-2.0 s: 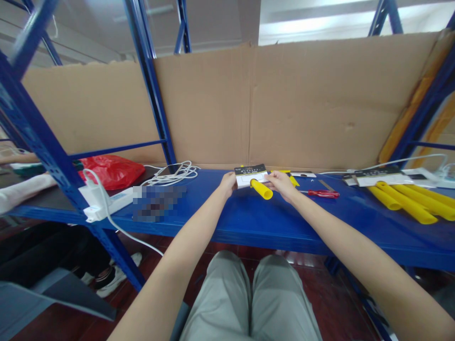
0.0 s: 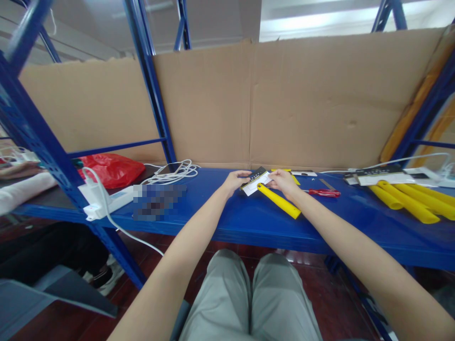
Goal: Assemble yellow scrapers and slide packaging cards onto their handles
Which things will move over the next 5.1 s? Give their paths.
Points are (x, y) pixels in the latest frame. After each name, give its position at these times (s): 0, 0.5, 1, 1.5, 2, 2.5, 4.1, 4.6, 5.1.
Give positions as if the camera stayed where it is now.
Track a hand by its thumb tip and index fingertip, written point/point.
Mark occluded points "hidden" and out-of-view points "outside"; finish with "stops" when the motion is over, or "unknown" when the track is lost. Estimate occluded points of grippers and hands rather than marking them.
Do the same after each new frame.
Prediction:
yellow scraper with packaging card: (267, 191) (263, 192) (264, 193) (261, 190) (258, 188) (259, 184) (395, 182) (402, 186) (411, 191)
left hand: (251, 180)/(252, 173) (244, 180)/(245, 172) (239, 181)/(241, 172) (242, 182)/(245, 173) (241, 179)/(243, 171) (242, 173)/(240, 169) (238, 175)/(237, 168) (238, 176)/(237, 169) (239, 176)/(243, 172)
right hand: (268, 176)/(270, 175) (261, 184)/(265, 180) (261, 190)/(259, 181) (260, 191)/(259, 188) (260, 190)/(252, 190) (261, 188)/(253, 187) (393, 185)/(383, 180) unknown

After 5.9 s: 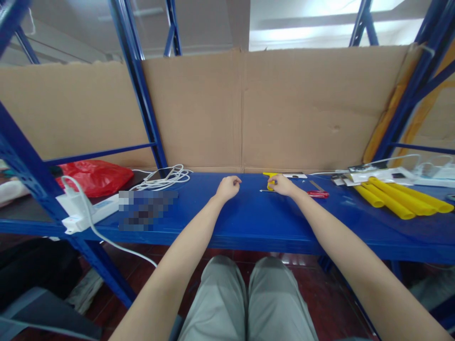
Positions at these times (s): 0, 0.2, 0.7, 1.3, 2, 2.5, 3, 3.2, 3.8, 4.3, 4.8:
yellow scraper handle: (272, 181) (265, 183) (246, 188) (248, 188) (244, 190) stops
metal scraper blade: (317, 186) (317, 186) (317, 186) (317, 186) (317, 186) (317, 186) (317, 186) (317, 186) (313, 182) (307, 170) (255, 176)
red-handled screwdriver: (313, 194) (313, 194) (313, 194) (313, 194) (313, 194) (313, 194) (341, 201) (341, 202) (332, 200) stops
left hand: (235, 184)/(241, 183) (235, 184)/(241, 183) (238, 186)/(240, 183) (237, 192)/(238, 183) (241, 191)/(249, 186) (243, 191)/(248, 188) (242, 191)/(249, 188) (242, 191)/(249, 188) (242, 191)/(250, 188) (245, 193)/(250, 189) (244, 191)/(250, 181)
right hand: (270, 184)/(265, 183) (266, 184)/(257, 184) (259, 188)/(246, 183) (276, 183)/(268, 181) (267, 182)/(257, 182) (297, 183)/(293, 177) (313, 185)/(321, 183) (312, 183)/(320, 182) (313, 186)/(322, 184) (311, 177)/(313, 174) (264, 183)/(265, 184)

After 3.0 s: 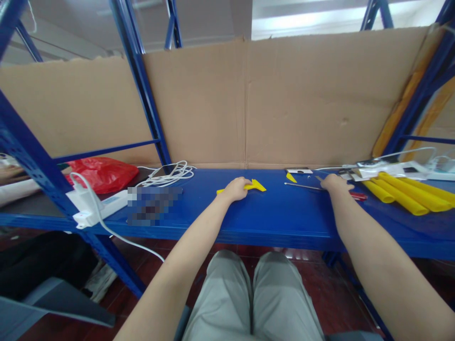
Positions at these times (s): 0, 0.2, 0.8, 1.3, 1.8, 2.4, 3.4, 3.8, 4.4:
metal scraper blade: (320, 179) (320, 179) (320, 177) (314, 165) (261, 172) (262, 170) (263, 171) (263, 171) (262, 183)
red-handled screwdriver: (353, 196) (354, 197) (344, 194) stops
left hand: (246, 187)/(253, 184) (247, 187)/(254, 184) (246, 187)/(254, 184) (249, 189)/(254, 184) (248, 187)/(254, 177) (250, 182)/(254, 172) (250, 182)/(255, 174) (250, 182)/(255, 171) (251, 187)/(261, 183)
right hand: (319, 180)/(327, 179) (318, 178)/(327, 177) (319, 181)/(329, 179) (317, 172)/(320, 169) (269, 179)/(270, 180) (265, 180)/(267, 179) (265, 181)/(266, 182) (265, 180)/(267, 181) (260, 192)/(266, 192)

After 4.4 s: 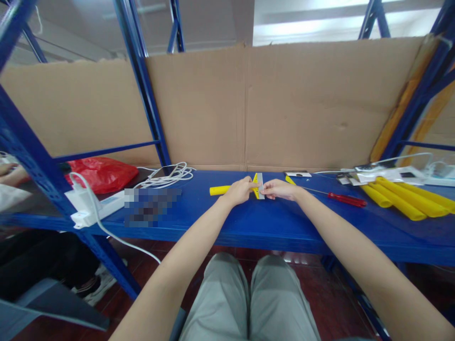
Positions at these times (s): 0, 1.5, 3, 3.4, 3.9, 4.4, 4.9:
metal scraper blade: (261, 186) (264, 191) (266, 196) stops
yellow clamp plate: (290, 180) (290, 180) (284, 179) (284, 176) (279, 179) (272, 188) (267, 189)
left hand: (250, 189)/(260, 185) (255, 194)/(262, 191) (256, 197)/(262, 197) (256, 196)/(262, 197) (256, 196)/(261, 197) (256, 197)/(264, 191) (256, 197)/(262, 187)
right hand: (259, 195)/(265, 195) (301, 179)/(299, 179) (287, 182)/(291, 181) (292, 175)/(290, 177) (280, 170)/(277, 173) (271, 186)/(270, 185) (260, 184)/(268, 187)

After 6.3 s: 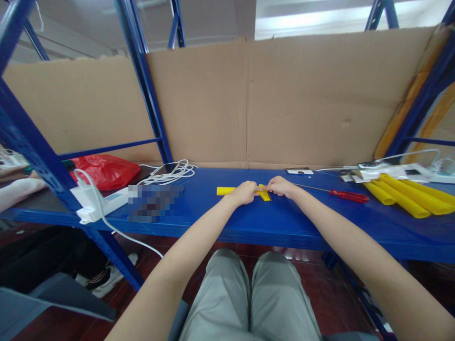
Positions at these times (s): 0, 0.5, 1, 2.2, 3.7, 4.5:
left hand: (256, 194)/(263, 191) (256, 185)/(265, 185) stops
right hand: (258, 189)/(267, 189) (263, 181)/(266, 181) (263, 189)/(265, 184) (306, 180)/(304, 176) (301, 183)/(293, 181) (296, 184)/(295, 187)

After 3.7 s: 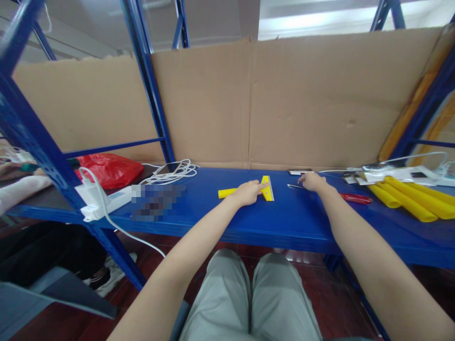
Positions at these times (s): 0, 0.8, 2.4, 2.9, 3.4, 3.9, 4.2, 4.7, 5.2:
right hand: (304, 184)/(296, 182) (298, 186)/(297, 188) (294, 185)/(296, 186) (298, 184)/(298, 186) (296, 185)/(298, 188) (296, 185)/(298, 190) (299, 186)/(299, 190) (277, 173)/(276, 176) (272, 171)/(270, 172)

